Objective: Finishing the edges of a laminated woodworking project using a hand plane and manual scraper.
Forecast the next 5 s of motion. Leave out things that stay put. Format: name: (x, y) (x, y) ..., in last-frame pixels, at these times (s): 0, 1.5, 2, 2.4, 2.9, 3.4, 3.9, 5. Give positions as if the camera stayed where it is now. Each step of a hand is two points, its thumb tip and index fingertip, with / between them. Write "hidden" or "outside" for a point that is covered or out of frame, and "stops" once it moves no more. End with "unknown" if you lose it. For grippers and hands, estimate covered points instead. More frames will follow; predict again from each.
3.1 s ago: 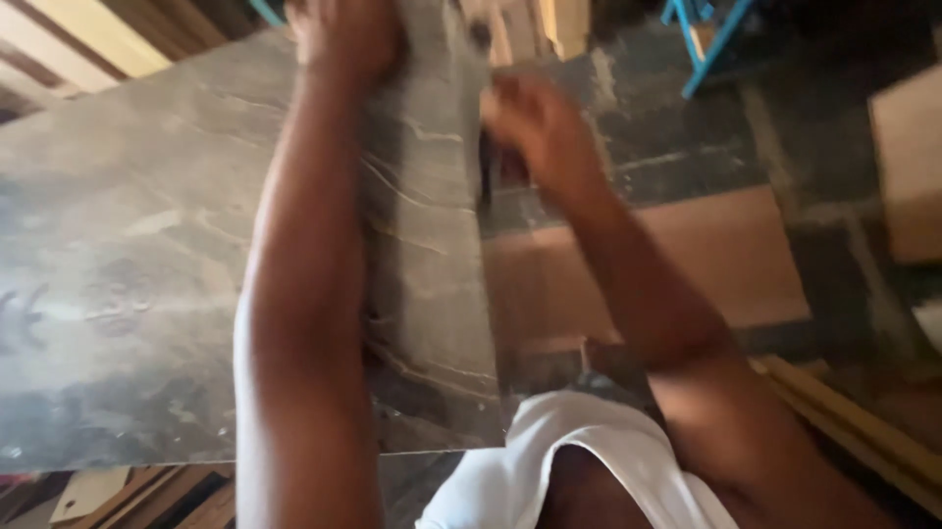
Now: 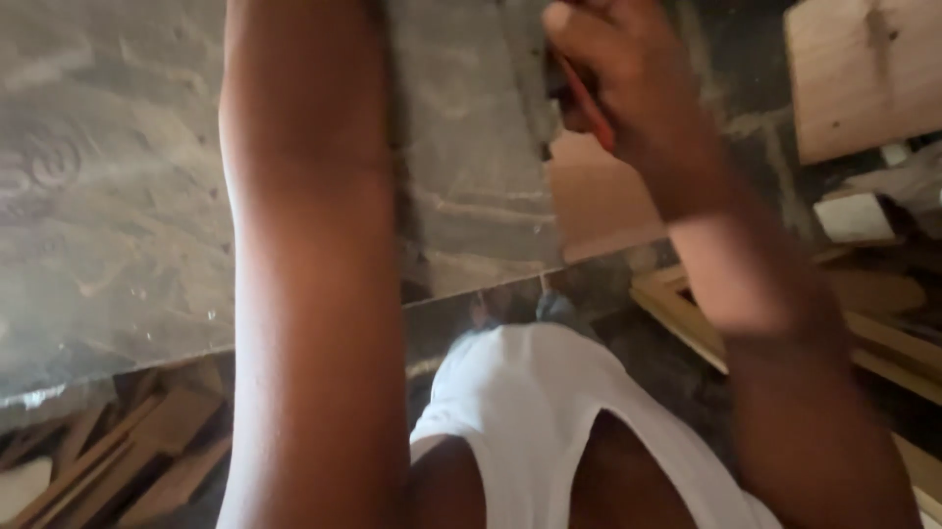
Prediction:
grey metal hand plane with red cap: (548, 71) (555, 9) outside outside (615, 13) (613, 66) (594, 89) (575, 47)
right hand: (560, 34)/(548, 32) outside/(552, 7) outside outside outside (634, 32)/(615, 39) (617, 69)/(585, 48) (601, 47)/(571, 27)

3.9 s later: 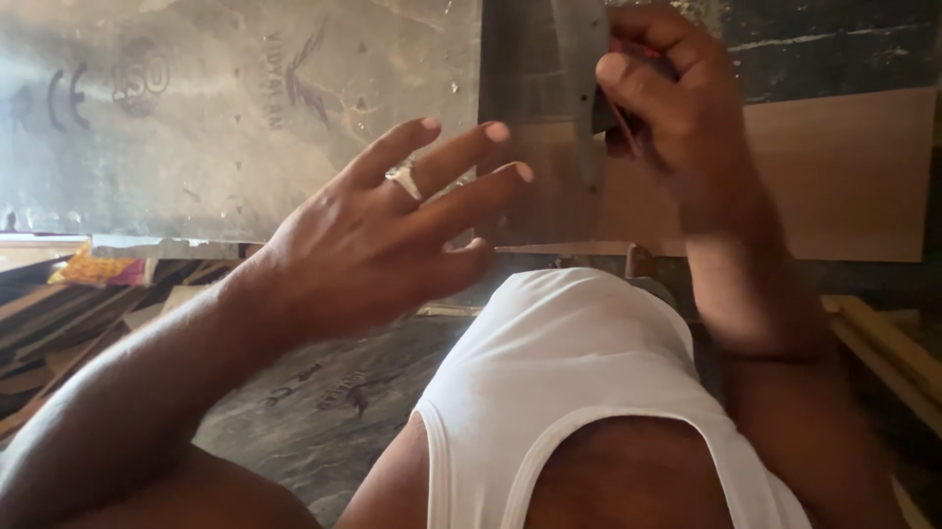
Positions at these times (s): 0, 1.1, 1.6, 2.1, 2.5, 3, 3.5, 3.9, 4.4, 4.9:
grey metal hand plane with red cap: (592, 81) (623, 22) outside outside outside outside outside outside outside outside
right hand: (615, 63)/(593, 32) (648, 26)/outside outside outside outside outside outside outside outside outside

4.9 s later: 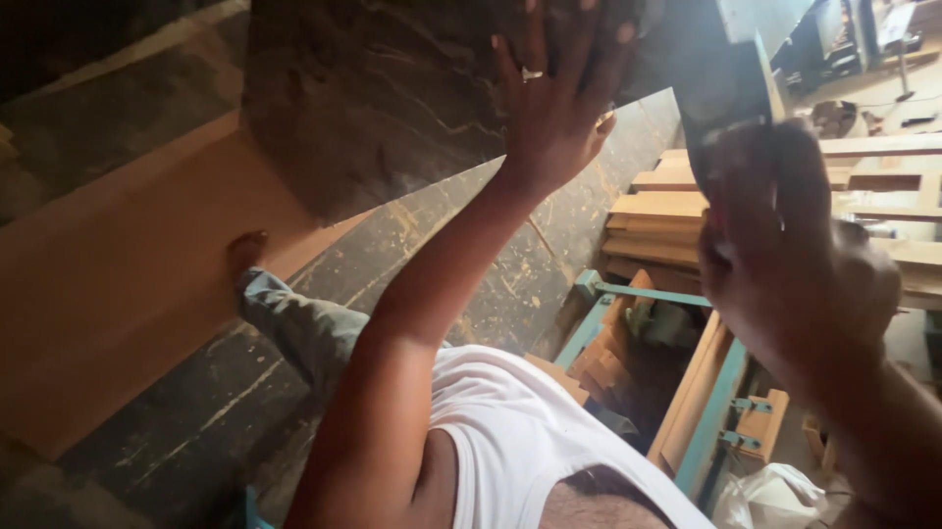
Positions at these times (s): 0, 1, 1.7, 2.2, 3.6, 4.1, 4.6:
grey metal hand plane with red cap: (729, 125) outside (721, 131) (706, 36) hidden (832, 208) hidden
left hand: (611, 115)/(627, 26) (606, 111)/(624, 31) (601, 107)/(622, 36) (600, 108)/(625, 42) (621, 102)/(611, 17) (691, 93)/(709, 27) (659, 85)/(690, 43)
right hand: (732, 174)/(747, 124) (710, 52)/outside (710, 194)/(695, 129) (694, 106)/(708, 54) unknown

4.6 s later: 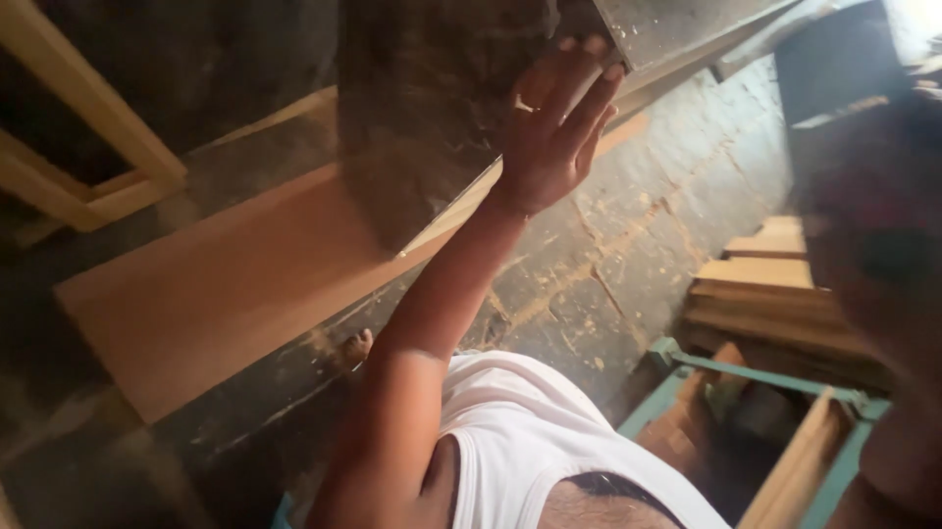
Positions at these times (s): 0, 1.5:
left hand: (611, 107)/(606, 61) (585, 117)/(541, 45)

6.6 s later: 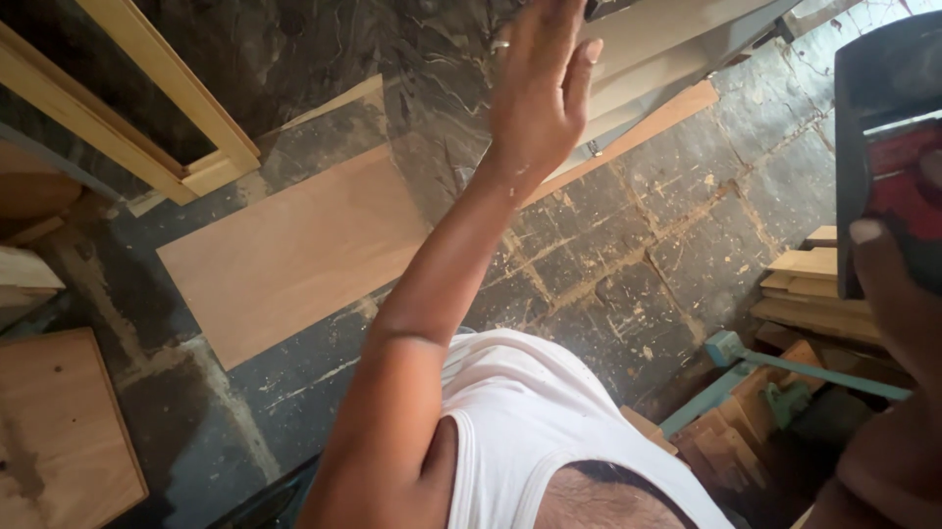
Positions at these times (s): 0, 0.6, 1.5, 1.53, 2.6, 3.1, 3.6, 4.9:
grey metal hand plane with red cap: (893, 154) (891, 145) outside outside (566, 14) outside (835, 40) outside
left hand: (592, 49)/outside (622, 63)/outside (600, 50)/outside (598, 53)/outside (603, 54)/outside (618, 68)/outside (619, 14)/outside (620, 73)/outside
right hand: (859, 232)/(872, 223) (856, 224)/(909, 183) (573, 45)/(577, 14) (561, 38)/(575, 8) (588, 35)/outside (758, 34)/outside (785, 123)/(838, 49) outside

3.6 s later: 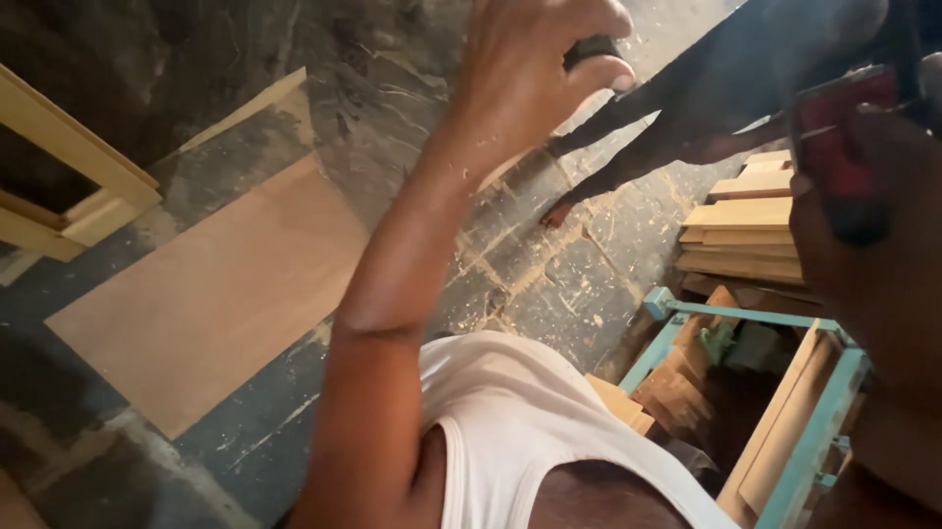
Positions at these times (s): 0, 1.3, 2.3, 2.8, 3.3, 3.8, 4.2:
grey metal hand plane with red cap: (846, 118) (581, 46) (890, 20) (885, 119) (770, 132) (641, 118) (612, 70)
left hand: (625, 75)/(614, 25) (598, 106)/(533, 8) (613, 105)/(589, 30) (630, 50)/(622, 45) (617, 69)/(604, 10) (581, 100)/(549, 11) (580, 102)/(558, 18)
right hand: (800, 187)/(851, 127) (634, 94)/(611, 58) (841, 108)/(848, 91) (844, 185)/(890, 136) (761, 211)/(803, 162) (641, 155)/(646, 131) (633, 102)/(651, 87)

